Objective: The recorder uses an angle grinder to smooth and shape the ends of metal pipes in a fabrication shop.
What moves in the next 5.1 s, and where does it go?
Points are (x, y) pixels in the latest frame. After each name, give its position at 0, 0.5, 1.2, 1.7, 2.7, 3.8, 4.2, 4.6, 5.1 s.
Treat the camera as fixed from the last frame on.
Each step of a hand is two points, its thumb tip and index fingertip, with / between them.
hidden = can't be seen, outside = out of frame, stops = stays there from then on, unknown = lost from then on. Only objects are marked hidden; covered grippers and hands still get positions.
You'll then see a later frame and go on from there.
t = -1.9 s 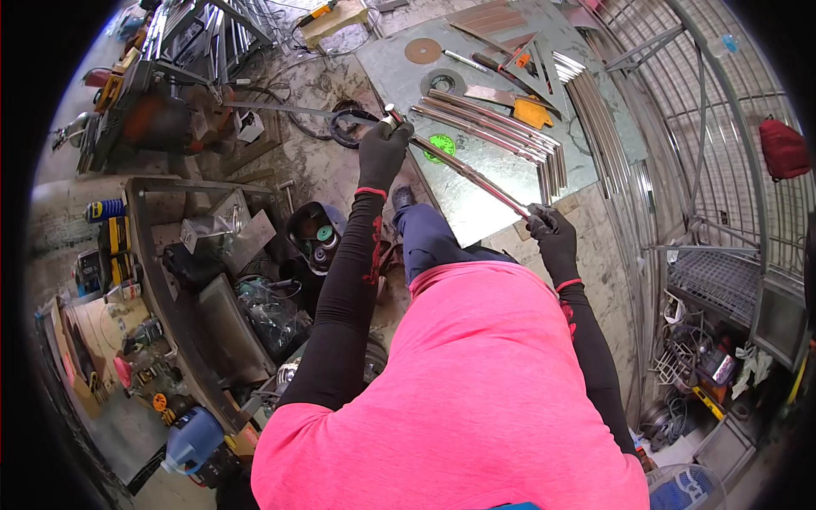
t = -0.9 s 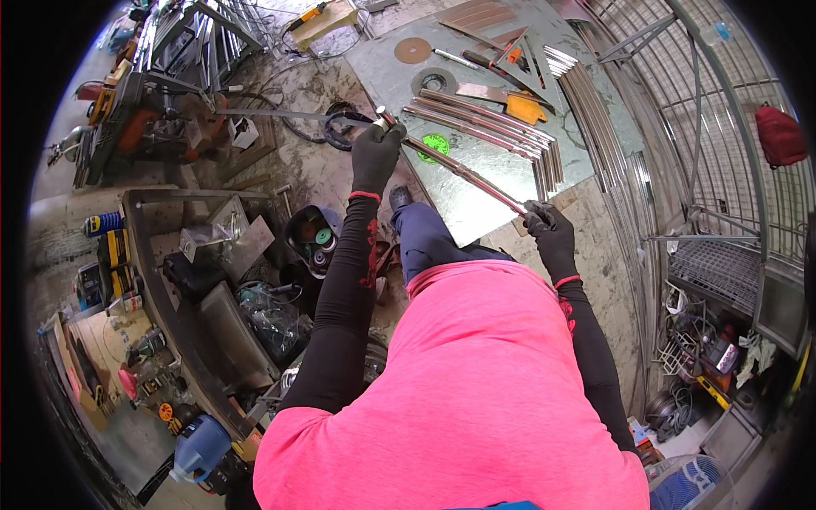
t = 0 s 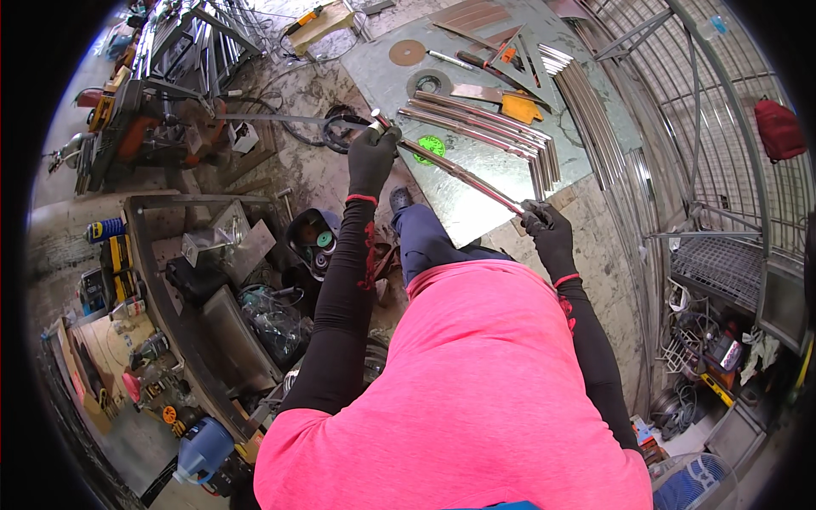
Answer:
bent steel pipe: (454, 170) (453, 171) (460, 159) (467, 166) (459, 165) (443, 143) stops
left hand: (395, 129)/(391, 136) (393, 130)/(390, 135) (416, 104)/(407, 112) (425, 105)/(419, 114) (402, 98)/(405, 116) (277, 210)/(266, 227) (247, 183)/(249, 192) (244, 163)/(243, 172) (230, 157)/(227, 160)
right hand: (527, 215)/(524, 204) (526, 213)/(523, 203) (508, 220)/(514, 198) (510, 221)/(519, 197) (504, 216)/(514, 196) (332, 64)/(337, 52) (352, 59)/(359, 50) (352, 60)/(358, 55) (350, 55)/(354, 55)

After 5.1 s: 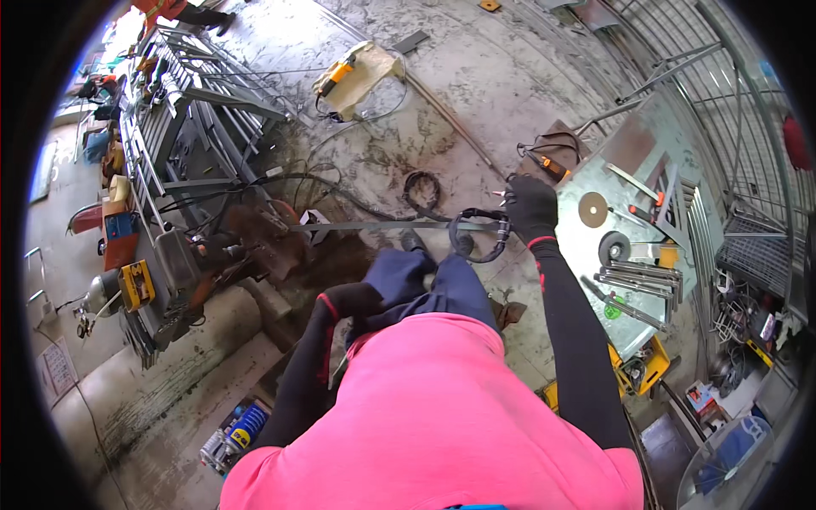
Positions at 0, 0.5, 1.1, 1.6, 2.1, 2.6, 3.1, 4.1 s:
black power cord with plug: (557, 140) (557, 140) (557, 140) (583, 166) (581, 155) (456, 103) (343, 129) (322, 141)
left hand: (381, 311)/(373, 310) (268, 238)/(281, 229) (481, 105)/(478, 100) (575, 158)/(584, 151) (593, 131)/(596, 141) (417, 60)/(421, 74) (316, 114)/(319, 111) (345, 144)/(351, 149)
right hand: (510, 187)/(513, 185) (509, 183)/(509, 182) (513, 197)/(519, 181) (514, 198)/(520, 186) (511, 197)/(520, 183) (506, 191)/(518, 172) (487, 198)/(488, 194) (326, 135)/(330, 141)

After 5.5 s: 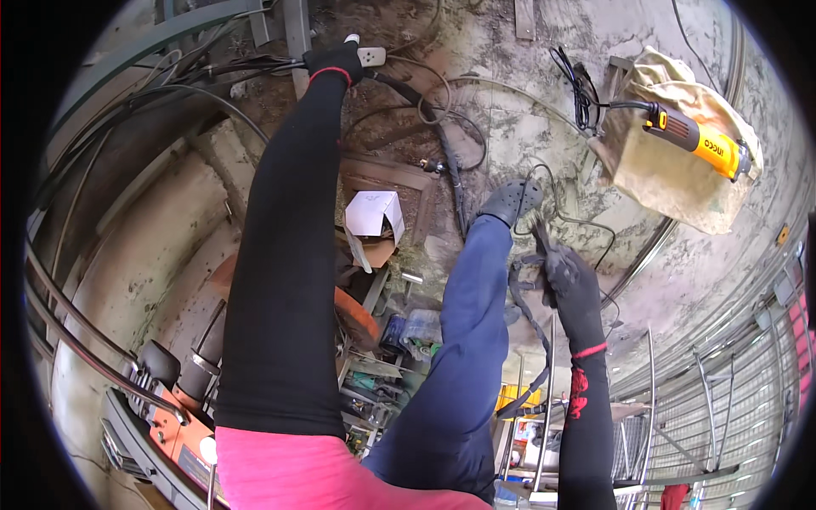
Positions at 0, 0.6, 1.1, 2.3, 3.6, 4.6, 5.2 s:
black power cord with plug: (541, 235) (429, 162) (425, 155) (592, 260) stops
white power socket block: (370, 56) (404, 145) (408, 145) (363, 106) hidden hidden hidden
left hand: (359, 63)/(351, 44) (383, 153)/(383, 140) (381, 162)/(395, 122) (343, 110)/(353, 94) (567, 483)/(572, 469) (557, 483)/(560, 476) (580, 427)/(604, 429)
right hand: (545, 262)/(542, 255) (423, 181)/(428, 180) (421, 183)/(415, 198) (560, 347)/(569, 331) (514, 482)/(513, 481) (514, 485)/(519, 484) (534, 489)/(542, 490)

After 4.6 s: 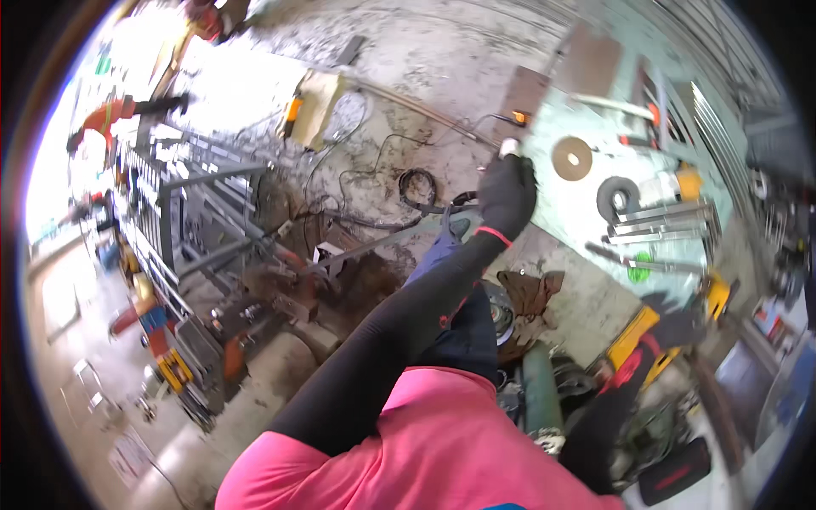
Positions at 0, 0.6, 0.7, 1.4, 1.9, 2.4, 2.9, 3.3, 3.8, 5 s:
orange angle grinder: (519, 117) (519, 117) (565, 133) (472, 133) (476, 193) (529, 231) (560, 240) (574, 242) (544, 241) (521, 239)
small grey abrasive wheel: hidden hidden hidden (509, 94) (577, 109) (755, 285) (716, 274) (688, 236) (649, 233) (611, 221)
left hand: (525, 160)/(512, 156) (532, 146)/(530, 110) (547, 146)/(557, 111) (464, 157)/(464, 148) (446, 208)/(478, 223) (612, 200)/(656, 133) (639, 171)/(653, 142) (626, 154)/(632, 113) (600, 167)/(621, 116) (574, 157)/(599, 124)
right hand: (695, 310)/(704, 303) (508, 202)/(511, 184) (504, 202)/(506, 187) (495, 203)/(504, 174) (564, 138)/(544, 126) (607, 158)/(597, 166) (645, 194)/(633, 191) (658, 210)/(645, 207) (618, 204)/(605, 205) (596, 201)/(569, 209)

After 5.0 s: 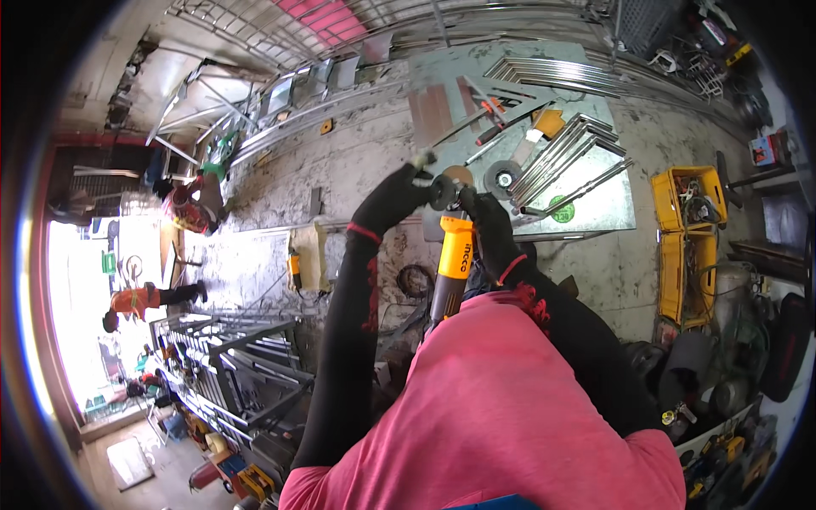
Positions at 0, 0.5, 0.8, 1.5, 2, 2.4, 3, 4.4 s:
small grey abrasive wheel: (441, 193) (444, 186) (442, 189) (419, 179) (460, 143) stops
brown cutting disc: (459, 176) (459, 176) (459, 176) (459, 176) (459, 176) (459, 176) (425, 184) (498, 183)
left hand: (429, 181)/(433, 152) (436, 172)/(436, 143) (440, 177)/(446, 150) (411, 166)/(436, 160) (433, 153)/(426, 155) (415, 178)/(414, 190) (414, 186)/(402, 202) (481, 197)/(479, 186)
right hand: (466, 193)/(462, 212) (466, 189)/(465, 207) (467, 188)/(465, 203) (486, 198)/(472, 201) (478, 216)/(464, 216) (485, 205)/(471, 209) (487, 193)/(465, 199) (485, 194)/(461, 195)

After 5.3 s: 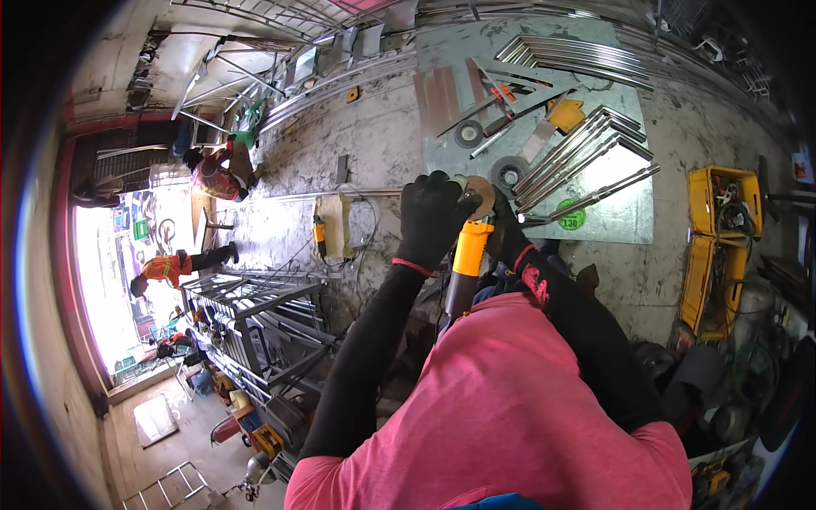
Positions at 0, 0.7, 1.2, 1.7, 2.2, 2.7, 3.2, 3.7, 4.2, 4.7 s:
orange angle grinder: (469, 252) (470, 253) (469, 253) (468, 252) (467, 252) (459, 255) (459, 250) (393, 226) (422, 208) (434, 217)
brown cutting disc: (476, 198) (474, 197) (471, 197) (468, 197) (464, 198) (468, 206) (444, 219) (238, 275) (280, 251) (272, 305)
left hand: (475, 202)/(461, 194) (465, 200)/(463, 190) (474, 204)/(464, 193) (467, 198)/(464, 182) (462, 184)/(446, 166) (465, 217)/(460, 175) (448, 252)/(442, 243) (417, 265)/(421, 244) (453, 292)/(446, 257) (463, 309)/(430, 248)
right hand: (494, 187)/(468, 185) (494, 187)/(467, 186) (492, 186)/(466, 184) (494, 188)/(466, 186) (488, 191)/(462, 192) (471, 192)/(457, 189) (471, 185)/(457, 187) (376, 231)/(380, 203) (401, 232)/(407, 209) (416, 236)/(418, 210)

